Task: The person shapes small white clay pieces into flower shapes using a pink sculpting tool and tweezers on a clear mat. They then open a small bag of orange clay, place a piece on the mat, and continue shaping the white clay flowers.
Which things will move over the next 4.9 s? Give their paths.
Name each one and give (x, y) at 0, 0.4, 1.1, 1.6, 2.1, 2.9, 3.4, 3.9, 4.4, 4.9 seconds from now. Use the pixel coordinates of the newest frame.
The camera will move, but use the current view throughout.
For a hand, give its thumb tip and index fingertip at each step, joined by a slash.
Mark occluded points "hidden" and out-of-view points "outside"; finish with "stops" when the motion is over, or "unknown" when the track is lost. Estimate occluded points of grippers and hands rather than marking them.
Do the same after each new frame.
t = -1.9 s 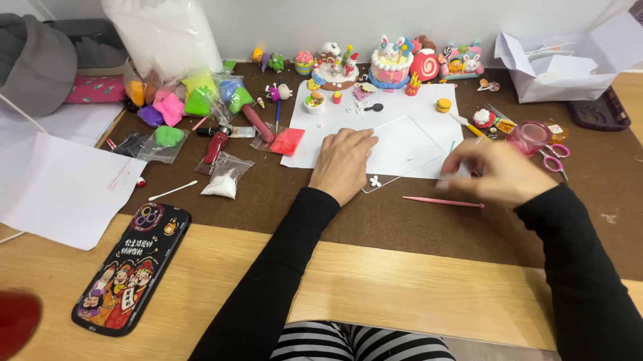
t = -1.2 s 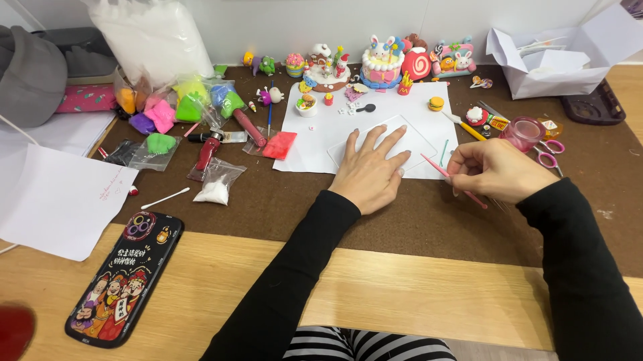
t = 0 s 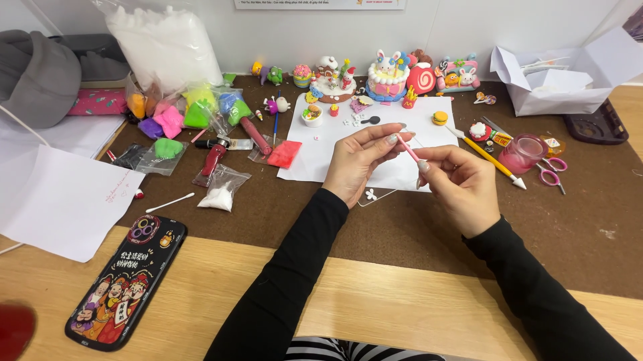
pink sculpting tool: (416, 158) (419, 159) (417, 159) (418, 158) (418, 158) (416, 161) (415, 160) (418, 161) (431, 150) (435, 150)
left hand: (397, 139)/(402, 125) (397, 138)/(402, 125) (396, 137)/(401, 127) (394, 135)/(401, 128) (394, 135)/(401, 127) (394, 135)/(399, 130) (392, 135)/(397, 129) (394, 135)/(399, 130) (388, 138)/(391, 128) (388, 134)/(393, 136)
right hand: (423, 166)/(418, 152) (426, 165)/(421, 151) (421, 165)/(417, 152) (423, 164)/(419, 150) (423, 163)/(419, 151) (423, 165)/(417, 154) (423, 166)/(417, 155) (424, 164)/(417, 154) (437, 156)/(433, 146) (440, 154)/(435, 142)

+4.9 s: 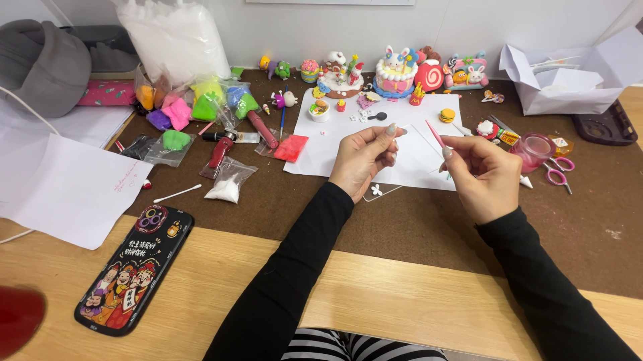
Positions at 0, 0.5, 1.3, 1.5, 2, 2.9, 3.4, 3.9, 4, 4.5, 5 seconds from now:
pink sculpting tool: (443, 146) (440, 143) (462, 151) (458, 148) (412, 180) (421, 181) (423, 177) (437, 159) (434, 162) (415, 171) (441, 154)
left hand: (396, 130)/(401, 132) (406, 139)/(405, 136) (401, 163)/(410, 160) (397, 165)/(410, 156) (372, 161)/(374, 140) (372, 161)/(369, 140) (372, 162)/(369, 142) (396, 175)/(402, 156) (399, 176)/(407, 158) (399, 176)/(400, 157) (398, 177)/(405, 155)
right hand: (448, 151)/(444, 139) (444, 147)/(440, 134) (450, 150)/(446, 140) (452, 150)/(437, 145) (422, 187)/(405, 164) (425, 189)/(419, 176) (423, 186)/(419, 178) (442, 164)/(443, 161) (441, 166)/(440, 165) (420, 175)/(422, 174) (445, 156)/(444, 153)

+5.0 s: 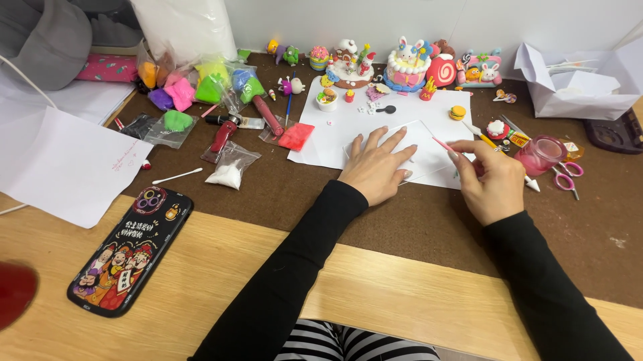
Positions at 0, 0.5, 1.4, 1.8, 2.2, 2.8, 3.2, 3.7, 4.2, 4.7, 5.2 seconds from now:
pink sculpting tool: (451, 150) (435, 160) (440, 162) (436, 173) (437, 171) (434, 173) (433, 173) (446, 157) (444, 159) (473, 150) (454, 167)
tiny white clay piece: (413, 160) (413, 160) (413, 160) hidden hidden hidden hidden (416, 137) (422, 140) (424, 137) (434, 148)
left hand: (405, 172)/(413, 149) (406, 177)/(413, 160) (404, 176)/(405, 150) (405, 177)/(419, 156) (403, 178)/(419, 158) (402, 178)/(418, 159) (402, 178)/(419, 158) (411, 140)/(418, 131) (423, 133)/(429, 141) (420, 131)/(425, 139) (438, 140)/(441, 151)
right hand: (455, 153)/(454, 150) (441, 167)/(438, 163) (448, 165)/(446, 162) (446, 183)/(442, 177) (449, 180)/(443, 175) (445, 182)/(440, 177) (444, 183)/(442, 181) (459, 167)/(453, 161) (454, 163)/(447, 160) (444, 158)/(459, 137) (444, 155)/(439, 147)

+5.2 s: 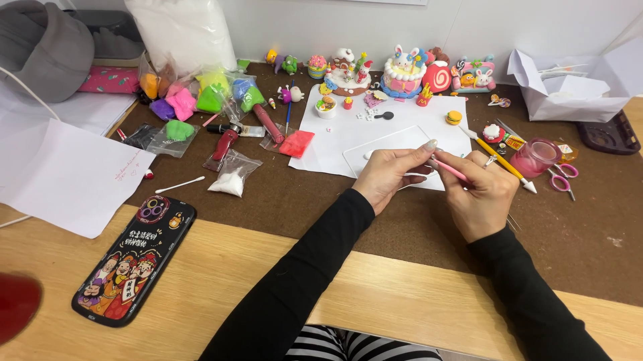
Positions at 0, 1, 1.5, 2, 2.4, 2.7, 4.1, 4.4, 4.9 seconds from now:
pink sculpting tool: (452, 171) (476, 169) (466, 170) (462, 178) (438, 186) (464, 171) (500, 155) (491, 156) (468, 189)
tiny white clay piece: (432, 152) (441, 159) (438, 161) (414, 195) (414, 195) (432, 180) (448, 161) (447, 162) (442, 167)
left hand: (435, 145)/(439, 155) (441, 155)/(442, 159) (439, 155)/(443, 159) (409, 131)/(410, 141) (410, 134)/(411, 140) (420, 151)/(417, 166) (446, 161)/(449, 151) (444, 158)/(449, 157) (443, 162)/(449, 165)
right hand: (442, 159)/(438, 152) (443, 157)/(446, 157) (440, 161)/(443, 157) (438, 193)/(441, 187) (424, 196)/(421, 189) (437, 181)/(437, 180) (456, 164)/(453, 166) (450, 166)/(448, 178) (447, 169)/(447, 160)

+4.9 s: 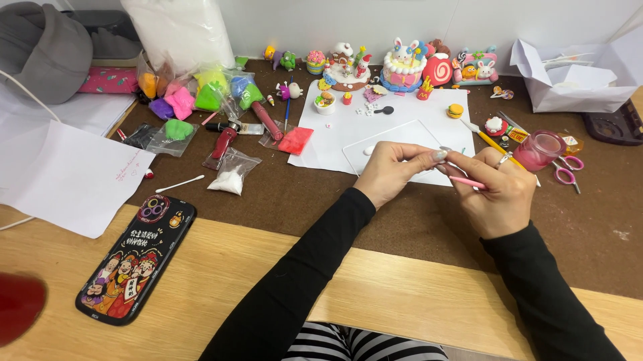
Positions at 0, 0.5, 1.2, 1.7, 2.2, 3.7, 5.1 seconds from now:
pink sculpting tool: (469, 183) (479, 184) (488, 173) (457, 160) (455, 161) (468, 149) (465, 164)
tiny white clay piece: (442, 160) (445, 158) (449, 157) (434, 149) (434, 151) (436, 148) (443, 160)
left hand: (443, 155)/(449, 159) (446, 152)/(450, 158) (445, 154)/(447, 159) (429, 143)/(434, 149) (432, 145)/(435, 155) (434, 144)/(438, 150) (442, 154)/(448, 159)
right hand: (447, 163)/(448, 154) (450, 159)/(456, 152) (447, 160)/(456, 153) (464, 162)/(469, 177) (460, 163)/(468, 180) (480, 154)/(475, 161) (446, 165)/(447, 156)

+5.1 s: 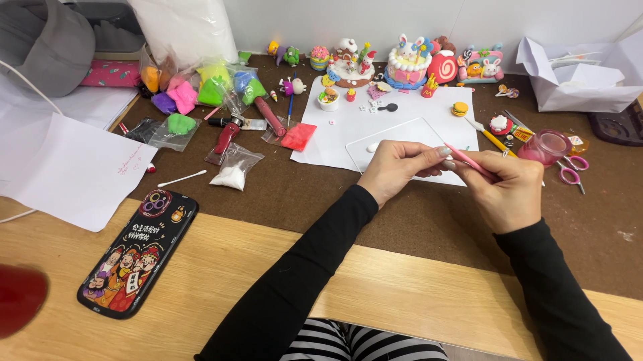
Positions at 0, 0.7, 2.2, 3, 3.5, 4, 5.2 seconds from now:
pink sculpting tool: (469, 161) (476, 165) (484, 158) (460, 163) (499, 166) (516, 168) (527, 195)
tiny white clay piece: (447, 157) (450, 159) (424, 155) (402, 158) (390, 159) stops
metal tweezers: hidden hidden hidden hidden (492, 184) (492, 184) (468, 132)
left hand: (446, 152)/(452, 157) (449, 153)/(453, 158) (428, 150)/(422, 158) (394, 170)/(396, 156) (374, 145)/(368, 145) (374, 195)/(375, 163) (373, 192)/(375, 166)
right hand: (450, 162)/(451, 154) (454, 161)/(456, 158) (461, 157)/(467, 145) (451, 168)/(449, 162) (511, 176)/(511, 173) (489, 196)/(529, 204) (435, 146)/(443, 143)

